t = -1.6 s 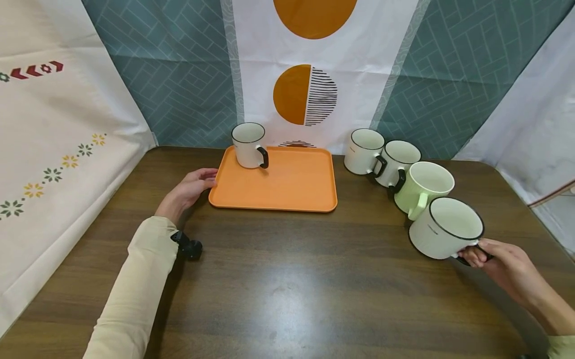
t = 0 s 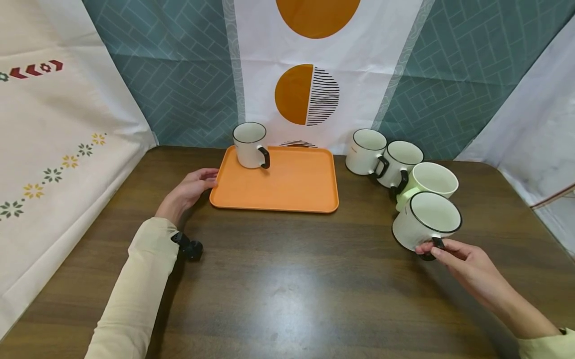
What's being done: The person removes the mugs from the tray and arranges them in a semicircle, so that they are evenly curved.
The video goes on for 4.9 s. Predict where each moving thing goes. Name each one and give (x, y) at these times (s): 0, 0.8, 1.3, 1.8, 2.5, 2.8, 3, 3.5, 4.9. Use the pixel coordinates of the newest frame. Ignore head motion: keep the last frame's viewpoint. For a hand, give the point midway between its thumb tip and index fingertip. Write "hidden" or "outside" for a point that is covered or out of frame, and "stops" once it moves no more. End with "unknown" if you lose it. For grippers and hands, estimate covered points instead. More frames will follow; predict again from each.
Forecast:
white enamel mug with black rim and handle: (251, 146) (251, 146) (251, 146) (251, 146) (251, 146) (251, 146) (251, 146) (256, 152) (278, 159)
right hand: (424, 251) (440, 249) (433, 142) (349, 107) (283, 142) (268, 149) (261, 153) (262, 163) (283, 173)

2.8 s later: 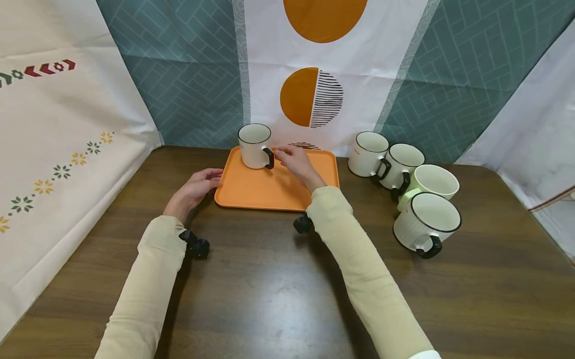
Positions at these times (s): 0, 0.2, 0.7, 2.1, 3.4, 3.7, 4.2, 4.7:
white enamel mug with black rim and handle: (255, 147) (255, 147) (261, 153) (283, 160) (350, 200) (364, 214) (381, 231) (386, 236)
right hand: (273, 150) (266, 154) (267, 163) (288, 172) (366, 224) (385, 241) (405, 261) (411, 265)

